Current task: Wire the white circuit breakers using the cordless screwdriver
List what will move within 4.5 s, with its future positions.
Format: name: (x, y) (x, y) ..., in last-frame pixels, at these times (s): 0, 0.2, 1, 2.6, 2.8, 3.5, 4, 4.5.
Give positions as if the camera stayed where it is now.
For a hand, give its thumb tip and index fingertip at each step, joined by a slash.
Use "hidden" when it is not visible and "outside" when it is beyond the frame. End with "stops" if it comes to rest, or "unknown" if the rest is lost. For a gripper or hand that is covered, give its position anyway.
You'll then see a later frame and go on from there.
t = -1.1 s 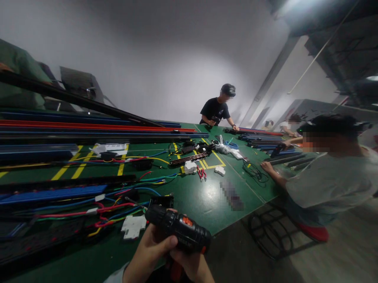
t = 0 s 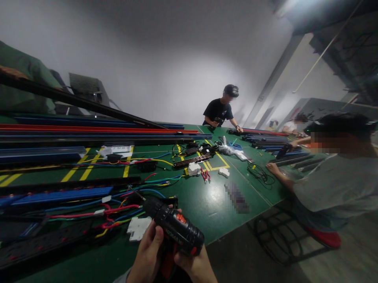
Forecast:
black and orange cordless screwdriver: (175, 226) (171, 226) (166, 231) (188, 217) (206, 207) (209, 198) stops
black power strip with wired breaker: (47, 242) (47, 242) (47, 242) (47, 242) (47, 242) outside outside outside
left hand: (160, 224)/(167, 211) (157, 224)/(165, 211) (155, 230)/(161, 218) (181, 233)/(181, 207) (152, 220)/(155, 204) (108, 212)/(113, 203) (114, 226)/(117, 220) (111, 227)/(116, 224)
right hand: (177, 261)/(178, 226) (187, 266)/(191, 216) (180, 246)/(175, 224) unknown

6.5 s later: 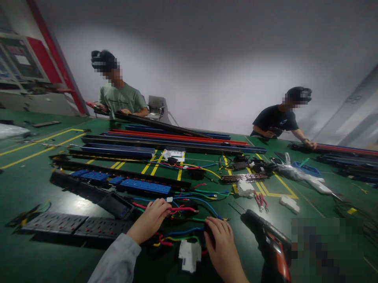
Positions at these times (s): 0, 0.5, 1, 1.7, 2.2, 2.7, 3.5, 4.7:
white circuit breaker: (246, 189) (246, 189) (246, 189) (246, 189) (246, 189) (245, 182) (210, 212) (209, 215)
black meter module with red, green and blue wires: (117, 207) (119, 206) (117, 206) (125, 207) (129, 206) (127, 205) (118, 209) (118, 209)
left hand: (169, 210)/(173, 210) (138, 213)/(146, 193) (127, 212)/(131, 199) (192, 210)/(195, 208) (196, 210)/(199, 207) (197, 212)/(201, 208) (195, 209)/(197, 212) (196, 214)/(199, 216)
right hand: (207, 232)/(205, 218) (199, 217)/(195, 214) (199, 216)/(195, 213) (197, 205)/(196, 203) (229, 186)/(232, 181) (243, 185)/(250, 175) (208, 214)/(215, 210) (206, 218)/(213, 213)

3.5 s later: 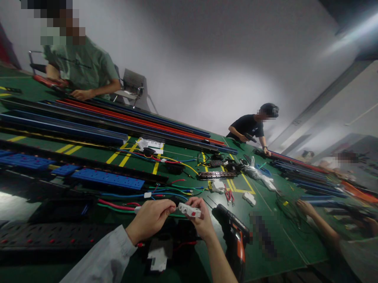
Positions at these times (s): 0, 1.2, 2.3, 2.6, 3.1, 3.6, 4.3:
black and orange cordless screwdriver: (234, 222) (234, 222) (234, 222) (234, 222) (234, 222) (241, 227) (255, 231)
white circuit breaker: (190, 211) (187, 212) (188, 214) (188, 214) (187, 222) stops
left hand: (174, 208)/(176, 210) (174, 212)/(176, 214) (173, 214)/(178, 214) (173, 216)/(180, 212) (180, 223)/(180, 218) (179, 222)/(180, 216) (178, 223)/(180, 215)
right hand: (187, 212)/(194, 208) (185, 216)/(191, 210) (186, 215)/(188, 207) (185, 220)/(189, 212) (213, 223)/(214, 210) (235, 242)/(236, 241) (245, 241)/(245, 239)

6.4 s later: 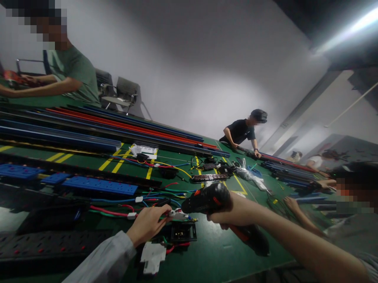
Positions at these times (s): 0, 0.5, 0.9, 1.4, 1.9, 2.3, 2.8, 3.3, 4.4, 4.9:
black and orange cordless screwdriver: (210, 200) (200, 198) (196, 200) (192, 206) (196, 212) hidden hidden hidden (235, 234) (241, 230)
right hand: (213, 221)/(211, 217) (207, 221)/(204, 215) (205, 221)/(202, 216) (202, 220)/(199, 218) (199, 219)/(197, 219) (199, 217)/(196, 216) (198, 213)/(197, 213) (197, 213)/(196, 211) (227, 252)/(222, 219) unknown

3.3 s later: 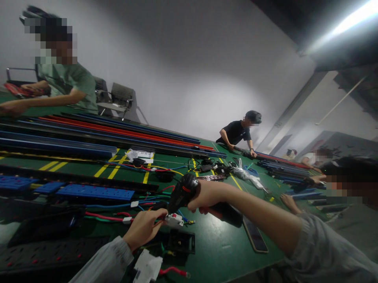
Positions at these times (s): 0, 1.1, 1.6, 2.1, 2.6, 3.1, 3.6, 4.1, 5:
black and orange cordless screwdriver: (185, 192) (227, 229) (229, 225) stops
white circuit breaker: (175, 220) (176, 213) (175, 213) (174, 209) (173, 208) (173, 209) (177, 213) stops
short red jumper wire: hidden hidden hidden (214, 195) (206, 196) (189, 216) (189, 219) stops
left hand: (164, 222)/(168, 217) (171, 215)/(171, 209) (173, 215)/(170, 211) (172, 212)/(171, 204) (171, 210)/(171, 203) (172, 211)/(170, 205) (178, 218)/(176, 212) (183, 218)/(186, 213) (183, 218)/(184, 213)
right hand: (192, 213)/(191, 211) (225, 251)/(219, 219) unknown

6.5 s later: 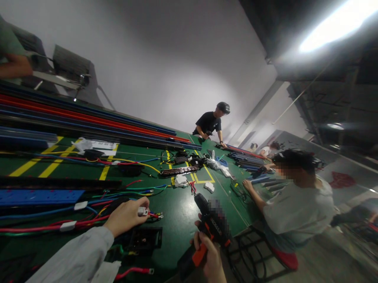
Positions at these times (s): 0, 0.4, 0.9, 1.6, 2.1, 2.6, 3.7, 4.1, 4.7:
black and orange cordless screwdriver: (213, 219) (204, 220) (189, 203) (181, 206) (152, 211) (121, 207) hidden hidden hidden
right hand: (202, 232)/(199, 220) (199, 226)/(195, 219) (190, 211)/(188, 210) (188, 215)/(189, 212) (177, 215)/(178, 207) (171, 213)/(171, 206) (166, 208)/(165, 207) (166, 207)/(165, 205) (167, 205)/(167, 205)

